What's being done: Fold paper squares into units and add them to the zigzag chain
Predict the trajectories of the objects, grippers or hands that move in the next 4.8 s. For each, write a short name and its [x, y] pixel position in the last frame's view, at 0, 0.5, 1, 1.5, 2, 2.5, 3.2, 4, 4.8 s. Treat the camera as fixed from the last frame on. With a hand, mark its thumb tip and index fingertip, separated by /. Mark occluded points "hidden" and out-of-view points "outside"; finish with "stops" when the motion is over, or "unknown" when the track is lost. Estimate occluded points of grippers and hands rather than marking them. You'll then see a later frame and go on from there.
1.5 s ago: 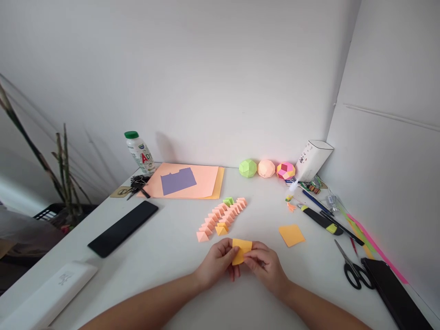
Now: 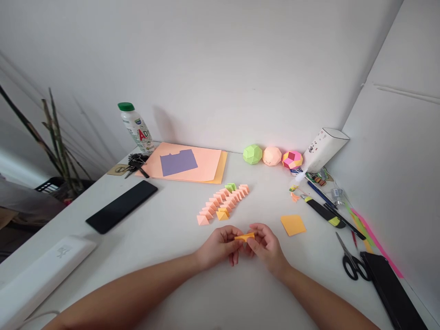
orange paper square: [245, 237] [245, 235] [245, 236] [245, 239] [247, 241] [246, 239] [247, 237] [250, 238] [250, 248]
left hand: [245, 240]/[242, 241] [246, 237]/[242, 243] [246, 237]/[241, 246] [247, 243]/[241, 248] [248, 245]/[239, 250] [249, 242]/[241, 247] [247, 241]/[233, 235] [246, 239]/[247, 239] [247, 243]/[241, 245]
right hand: [249, 238]/[249, 230] [249, 236]/[247, 244] [249, 236]/[248, 246] [245, 244]/[247, 249] [250, 248]/[253, 249] [249, 241]/[249, 246] [249, 241]/[250, 246] [253, 239]/[252, 240] [248, 243]/[257, 251]

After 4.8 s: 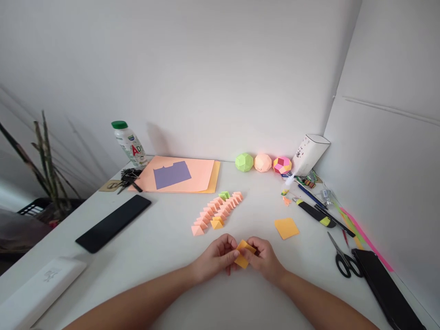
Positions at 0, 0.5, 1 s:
left hand: [240, 249]/[235, 251] [237, 250]/[241, 244] [237, 253]/[244, 241]

